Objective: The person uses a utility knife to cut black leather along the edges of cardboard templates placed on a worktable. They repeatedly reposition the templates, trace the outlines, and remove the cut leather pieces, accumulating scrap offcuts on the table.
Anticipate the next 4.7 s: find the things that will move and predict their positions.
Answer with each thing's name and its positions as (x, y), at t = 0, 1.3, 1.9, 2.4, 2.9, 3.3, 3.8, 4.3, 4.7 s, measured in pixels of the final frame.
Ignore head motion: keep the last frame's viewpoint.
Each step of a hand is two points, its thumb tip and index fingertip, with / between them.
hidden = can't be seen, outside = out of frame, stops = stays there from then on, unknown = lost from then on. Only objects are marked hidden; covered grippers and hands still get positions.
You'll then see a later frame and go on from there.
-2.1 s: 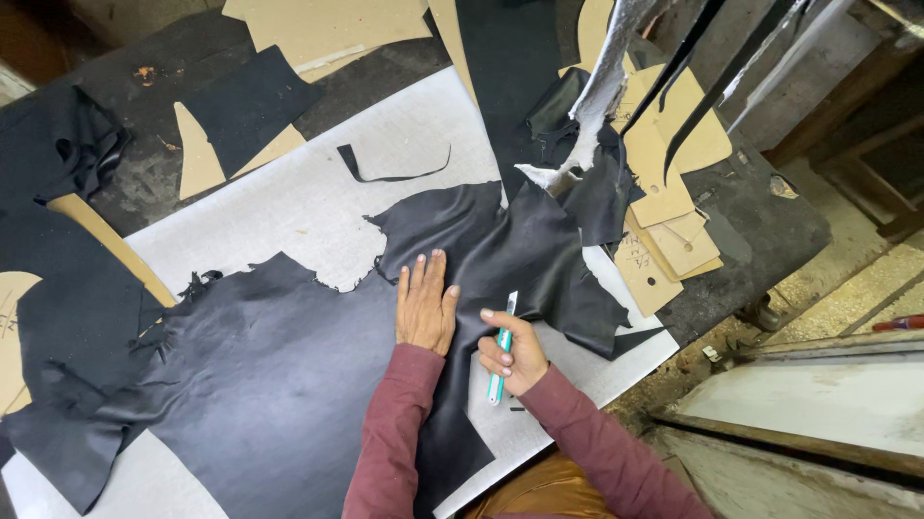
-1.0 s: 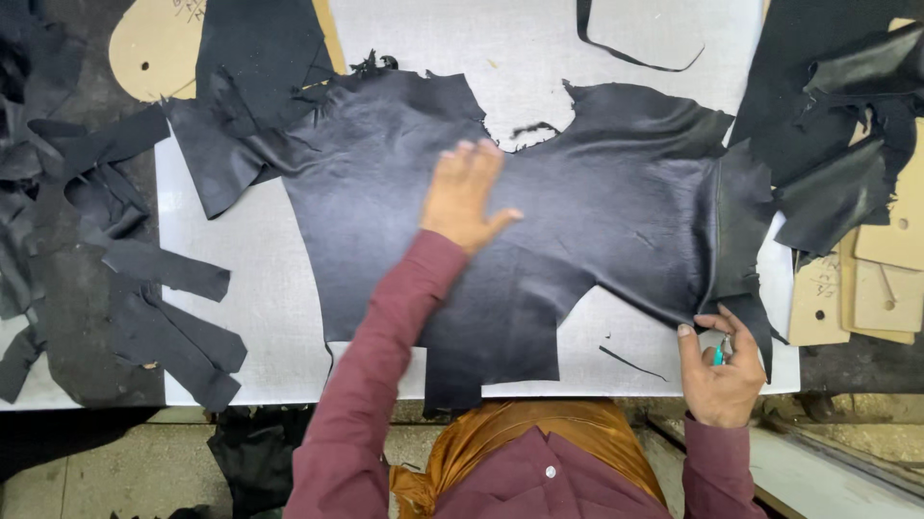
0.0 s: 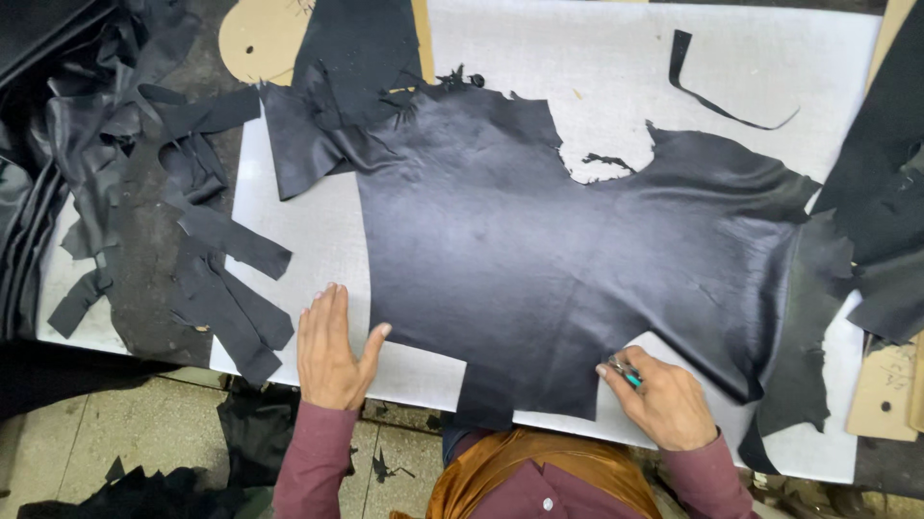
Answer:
teal utility knife: (627, 372) (574, 365) (543, 266) (484, 29) (542, 20) outside (749, 182) (550, 387) (550, 399)
pointed cardboard template: (453, 28) (453, 28) (453, 28) (453, 28) (513, 68) (500, 78) (684, 129) (550, 249) (546, 253)
matte dark leather panel: (375, 22) (375, 22) (375, 22) (375, 22) outside outside (461, 89) stops
rounded dark leather piece: (346, 69) (346, 69) (346, 69) (346, 69) (346, 69) (346, 69) (346, 69) (346, 69) (365, 50)
left hand: (384, 326)/(338, 286) (328, 99)/(298, 64) (353, 88)/(317, 48) (350, 81)/(309, 44) (350, 83)/(312, 48) (351, 85)/(314, 52) (344, 87)/(304, 58) (437, 258)/(435, 194) (424, 157)/(406, 105)
right hand: (602, 376)/(620, 368) (545, 351)/(600, 332) (522, 247)/(542, 228) outside outside outside (748, 149)/(751, 162) (521, 370)/(550, 350) (527, 380)/(550, 354)

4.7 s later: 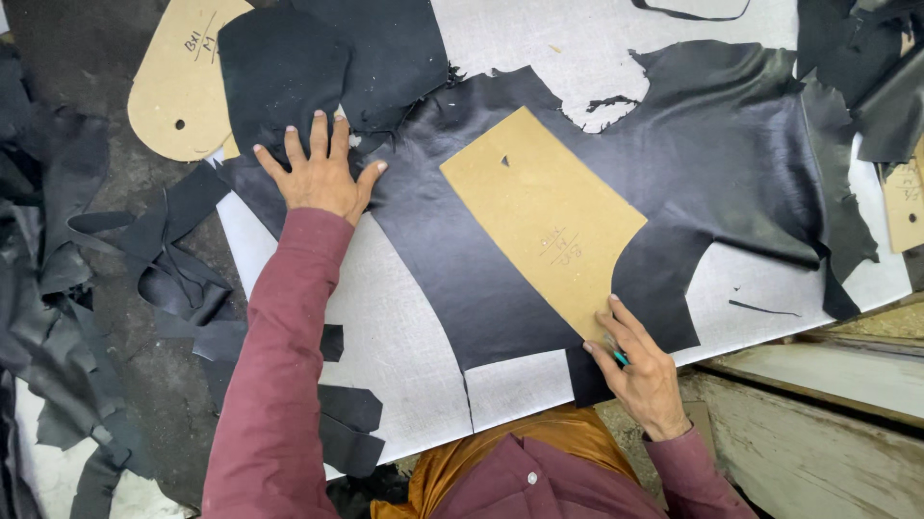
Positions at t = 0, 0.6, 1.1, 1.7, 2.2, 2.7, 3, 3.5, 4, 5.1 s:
teal utility knife: (618, 355) (593, 350) (643, 352) (617, 293) (597, 391) (644, 395) (640, 375) (601, 354) (594, 356) (578, 350)
pointed cardboard template: (549, 216) (500, 234) (495, 233) (537, 286) (538, 306) (534, 318) (525, 290) (496, 265) (492, 265) (487, 243)
rounded dark leather piece: (283, 79) (298, 98) stops
crumpled black leather scrap: (274, 195) (308, 215) stops
left hand: (384, 168)/(341, 119) (455, 255)/(424, 205) (423, 257)/(415, 204) (544, 341)/(511, 276) (499, 366)/(480, 341) (515, 385)/(493, 345) (495, 347)/(475, 310) (450, 301)/(434, 268) (470, 339)/(446, 307) (475, 390)/(457, 356)
right hand: (587, 346)/(599, 313) (575, 352)/(580, 320) (618, 330)/(626, 304) (588, 301)/(603, 294) (565, 386)/(564, 359) (603, 405)/(613, 349) (607, 392)/(607, 331) (573, 360)/(576, 311) (566, 363)/(571, 314) (552, 358)/(558, 315)

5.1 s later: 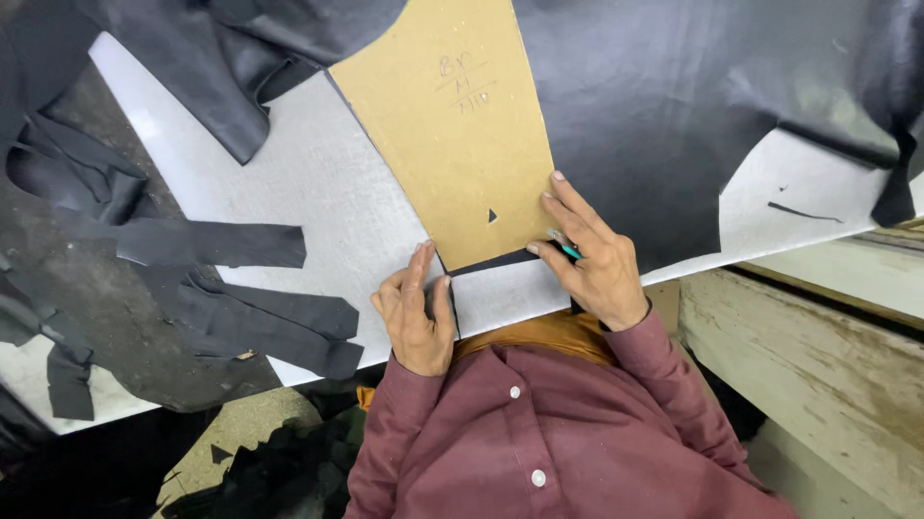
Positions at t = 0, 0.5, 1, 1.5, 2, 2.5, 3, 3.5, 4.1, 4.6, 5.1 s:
teal utility knife: (566, 248) (566, 272) (564, 265) (584, 254) (580, 346) (581, 248) (544, 166) (531, 187) (523, 190) stops
pointed cardboard template: (462, 108) (447, 144) (446, 141) (473, 136) (418, 156) (466, 130) (473, 115) (450, 118) stops
crumpled black leather scrap: (209, 72) (209, 72) (209, 72) (209, 72) (209, 72) (209, 72) (209, 72) (209, 72) (209, 72) (268, 77) outside
left hand: (447, 288)/(424, 254) (454, 296)/(426, 271) (449, 293)/(430, 267) (462, 273)/(447, 235) (461, 279)/(444, 241) (459, 278)/(438, 236) (394, 48)/outside outside outside outside outside
right hand: (535, 255)/(546, 206) (536, 266)/(540, 221) (533, 265)/(535, 220) (559, 245)/(564, 204) (554, 320)/(546, 302) (571, 237)/(561, 214) (532, 164)/(528, 122) (503, 185)/(497, 136) (497, 187)/(487, 139) stops

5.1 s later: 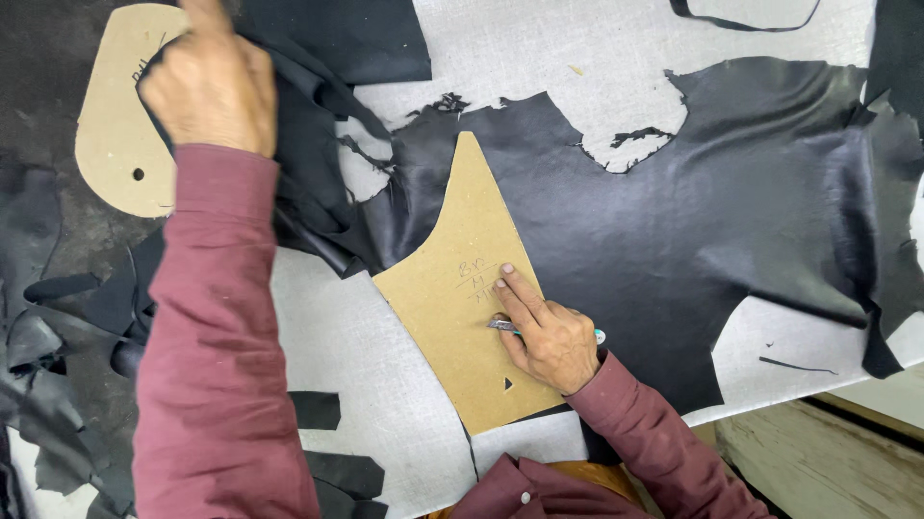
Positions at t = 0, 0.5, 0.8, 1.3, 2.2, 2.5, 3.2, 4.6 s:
teal utility knife: (531, 329) (534, 324) (532, 324) (578, 341) (597, 341) (593, 366) (598, 367) (510, 167)
pointed cardboard template: (465, 293) (465, 293) (465, 293) (465, 293) (478, 278) (484, 267) stops
crumpled black leather scrap: (303, 159) (182, 172) (51, 187) (51, 187) hidden hidden hidden hidden
right hand: (508, 324)/(500, 283) (508, 317)/(504, 278) (509, 321)/(504, 279) (562, 328)/(565, 299) (584, 338)/(594, 314) (569, 358)/(575, 323) (576, 359)/(580, 327) (509, 178)/(508, 148)

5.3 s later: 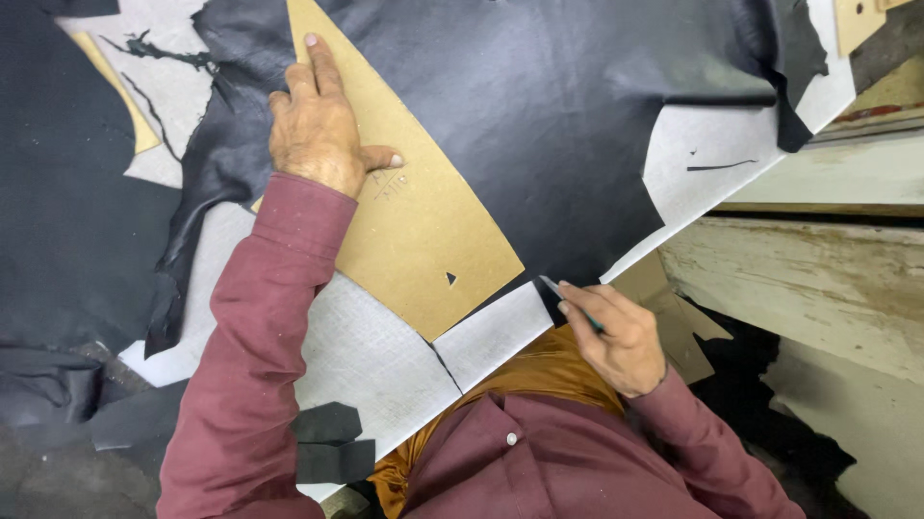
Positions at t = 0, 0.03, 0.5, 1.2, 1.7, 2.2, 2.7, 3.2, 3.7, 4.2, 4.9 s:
teal utility knife: (580, 310) (583, 313) (494, 308) (630, 205) (484, 173) (323, 135) (355, 101) outside outside outside (598, 264)
pointed cardboard template: (393, 202) (393, 202) (393, 202) (393, 202) (393, 202) (393, 202) (393, 202) (393, 202) (393, 202) (393, 202) (440, 258)
left hand: (396, 165)/(309, 36) (397, 166)/(312, 45) (421, 275)/(396, 145) (427, 278)/(404, 152) (443, 247)/(392, 186) (461, 222)/(396, 203) (463, 225)/(389, 201) (460, 224)/(378, 195) (462, 227)/(380, 198) (462, 227)/(382, 197) (560, 319)/(476, 261)
right hand: (566, 309)/(560, 289) (566, 310)/(561, 290) (456, 341)/(425, 328) (586, 247)/(557, 235) (483, 188)/(471, 173) (291, 199)/(247, 198) (327, 179)/(286, 170) (303, 14)/(273, 27) (318, 8)/outside (353, 7)/outside (559, 274)/(550, 231)

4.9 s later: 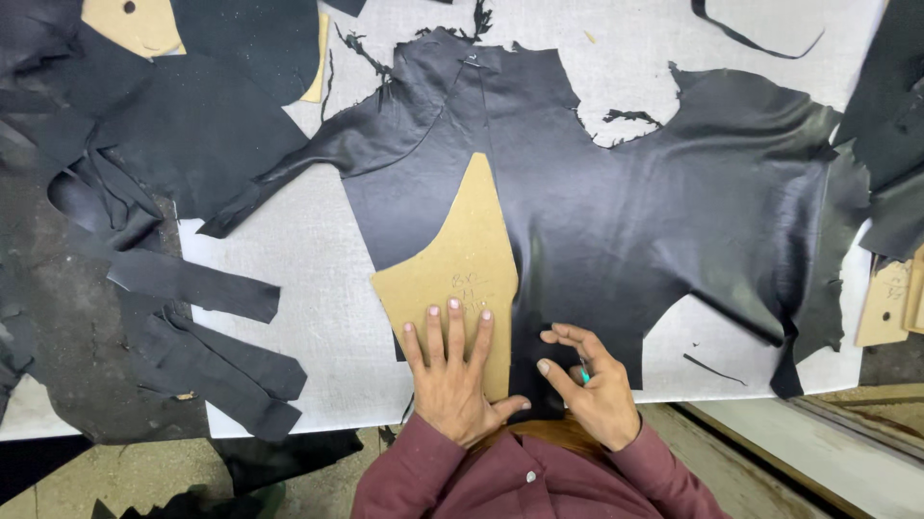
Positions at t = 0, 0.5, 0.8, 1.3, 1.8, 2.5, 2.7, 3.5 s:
teal utility knife: (582, 373) (584, 382) (588, 385) (640, 357) (666, 302) (458, 61) outside (458, 335)
pointed cardboard template: (458, 296) (466, 300) (456, 352) (570, 290) (607, 245) (615, 199) stops
matte dark leather panel: (344, 19) (344, 19) (344, 19) (344, 19) (344, 19) outside outside (370, 249)
glossy black leather panel: (404, 209) (404, 209) (404, 209) (404, 209) (443, 254) (386, 272) (375, 269) (282, 210)
left hand: (526, 405)/(484, 313) (485, 438)/(483, 368) (417, 469)/(419, 440) (457, 438)/(454, 412) (429, 304)/(399, 311) (356, 335)/(325, 310) (343, 333)/(321, 312) (324, 308)/(323, 294)
right hand: (545, 363)/(556, 325) (551, 375)/(552, 338) (550, 378)/(548, 344) (592, 346)/(586, 329) (628, 293)/(636, 286) (408, 33)/outside outside (392, 343)/(375, 295)

